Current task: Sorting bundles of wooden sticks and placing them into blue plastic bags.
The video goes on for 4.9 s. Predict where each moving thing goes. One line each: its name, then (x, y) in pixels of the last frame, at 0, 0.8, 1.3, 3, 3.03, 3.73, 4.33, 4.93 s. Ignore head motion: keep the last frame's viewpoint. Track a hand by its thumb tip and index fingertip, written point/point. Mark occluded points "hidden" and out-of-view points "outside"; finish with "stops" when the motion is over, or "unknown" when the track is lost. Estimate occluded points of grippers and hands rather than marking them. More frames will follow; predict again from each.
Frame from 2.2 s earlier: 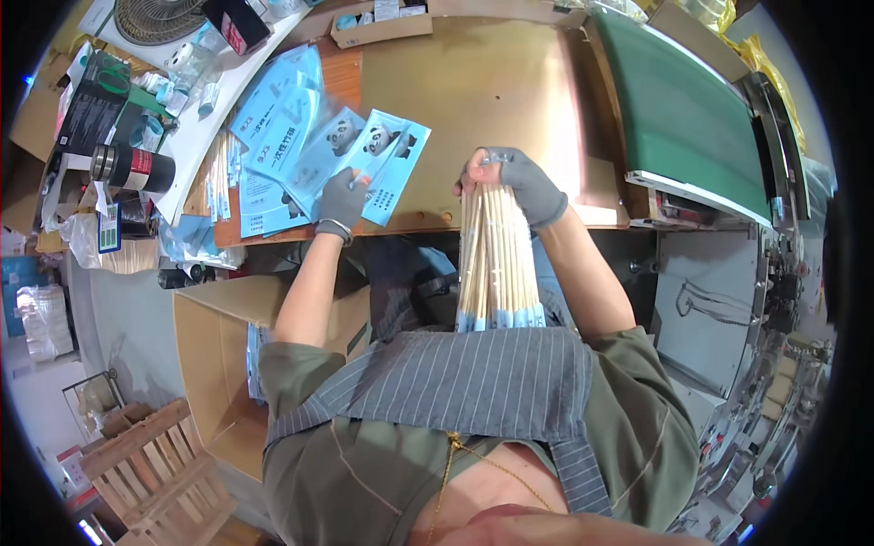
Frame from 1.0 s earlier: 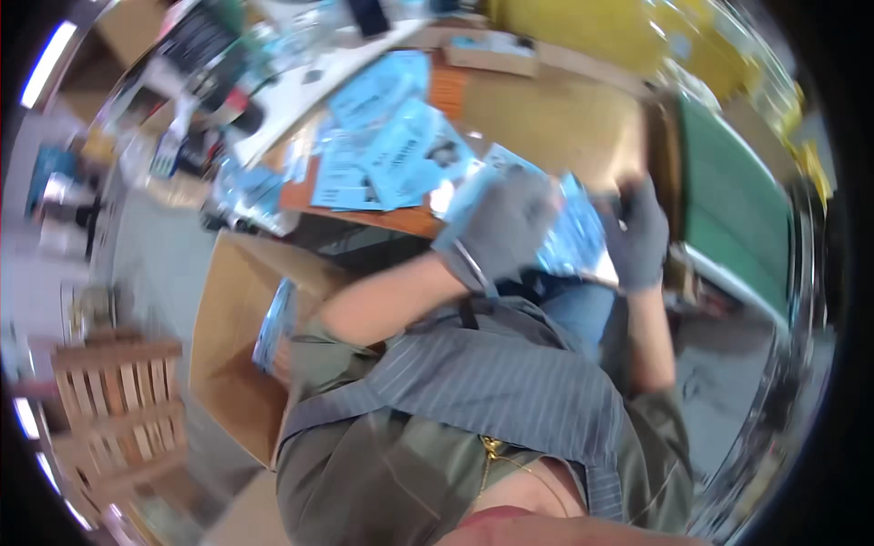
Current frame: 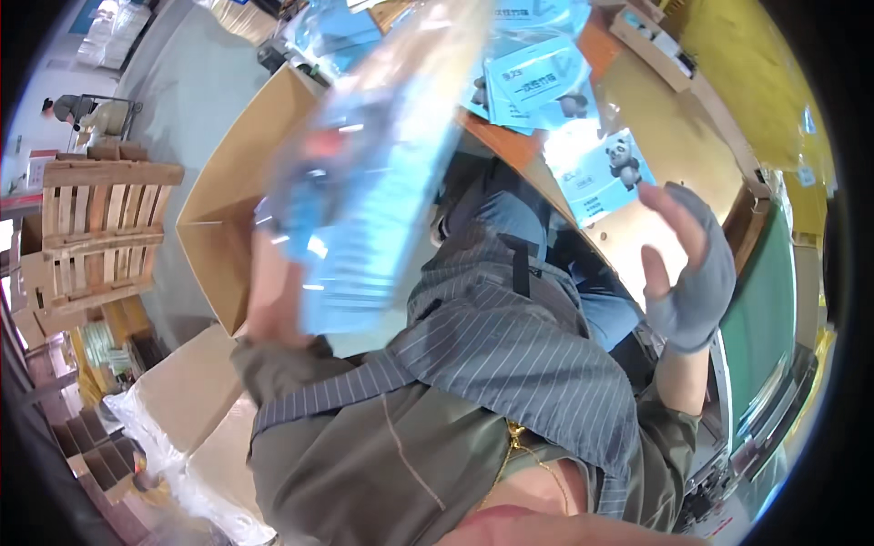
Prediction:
bundle of wrapped wooden sticks: (389, 150) (318, 191) hidden hidden hidden hidden hidden hidden
blue panda plastic bag: (378, 177) (315, 189) stops
blue panda plastic bag: (599, 173) (599, 173) (601, 160) (556, 106) stops
bundle of wrapped wooden sticks: hidden (786, 367) (786, 367) (786, 367) (786, 367) (786, 367) (786, 367) (775, 243)
left hand: (358, 170)/(371, 153) (317, 100)/(318, 109) (592, 203)/(597, 187) (639, 170)/(637, 135) (640, 170)/(638, 136) (638, 170)/(638, 136) (643, 183)/(648, 153) (657, 170)/(656, 145)
right hand: (656, 238)/(659, 188) (629, 255)/(650, 242) (614, 258)/(635, 245) (598, 243)/(621, 231) (599, 243)/(621, 231) (599, 243)/(621, 230) (632, 237)/(659, 233) (680, 188)/(684, 187)

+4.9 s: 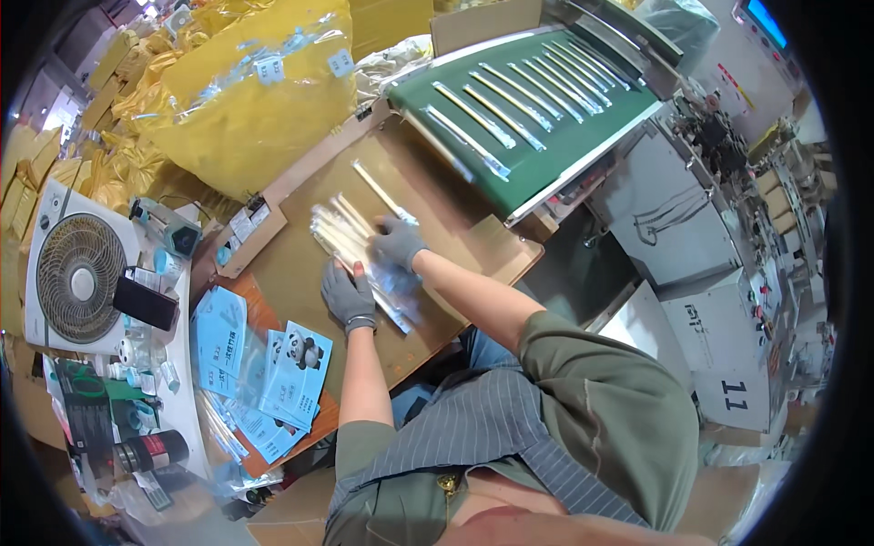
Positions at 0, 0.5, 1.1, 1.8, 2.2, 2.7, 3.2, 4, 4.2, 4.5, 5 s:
bundle of wrapped wooden sticks: (363, 257) (348, 288) (318, 314) (330, 301) (337, 297) (335, 297) (367, 279) (410, 279) (413, 278) (416, 266) (409, 211)
right hand: (374, 237)/(374, 225) (451, 301)/(446, 287) (447, 297)/(442, 285) (449, 299)/(445, 285) (448, 300)/(445, 286) (448, 299)/(444, 286) (449, 302)/(444, 288) (439, 304)/(436, 291) (440, 303)/(439, 293) (439, 305)/(435, 292) (536, 95)/(558, 88)

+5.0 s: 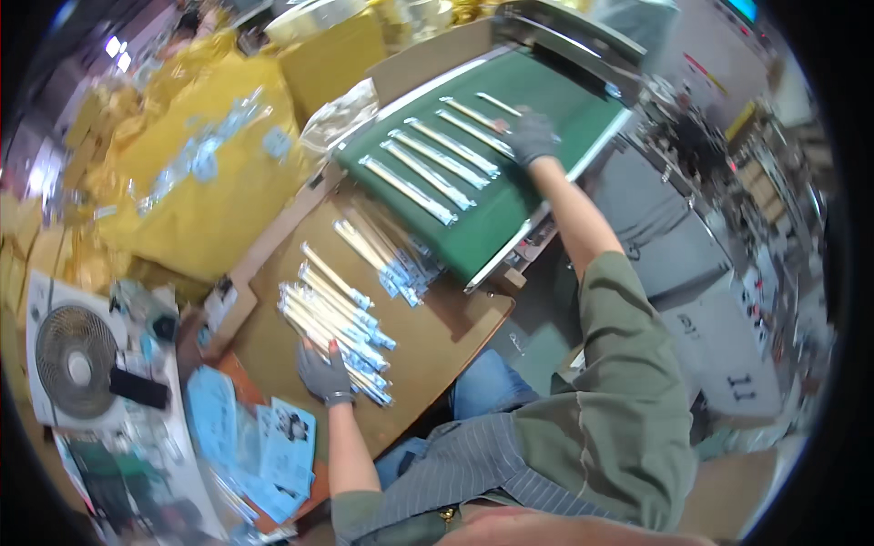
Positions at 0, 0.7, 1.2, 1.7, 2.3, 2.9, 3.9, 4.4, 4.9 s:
blue panda plastic bag: (288, 446) (288, 446) (288, 446) (288, 446) (312, 420) (330, 419) (357, 460) outside outside
bundle of wrapped wooden sticks: (336, 328) (354, 305) (285, 338) (399, 447) (410, 455) (423, 433) (363, 457) outside outside
left hand: (334, 341)/(304, 335) (301, 311)/(316, 303) (328, 370)/(266, 333) (369, 433)/(387, 400) (321, 427)/(323, 434) (368, 433)/(358, 420) (318, 407)/(357, 410) outside outside
right hand: (496, 127)/(519, 114) (329, 265)/(359, 246) (302, 375)/(277, 307) (332, 427)/(312, 410) (346, 427)/(342, 428) (364, 408)/(359, 415) (323, 444)/(319, 449) (341, 481)/(305, 459) (382, 401)/(359, 389)

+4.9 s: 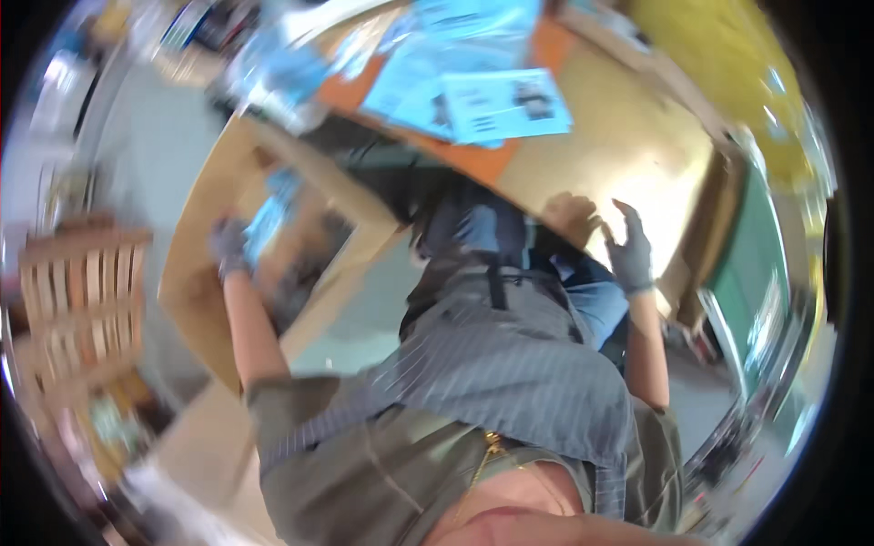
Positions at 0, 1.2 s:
left hand: (233, 225)/(233, 220) (594, 130)/(586, 98)
right hand: (602, 224)/(610, 199) (560, 214)/(587, 197)

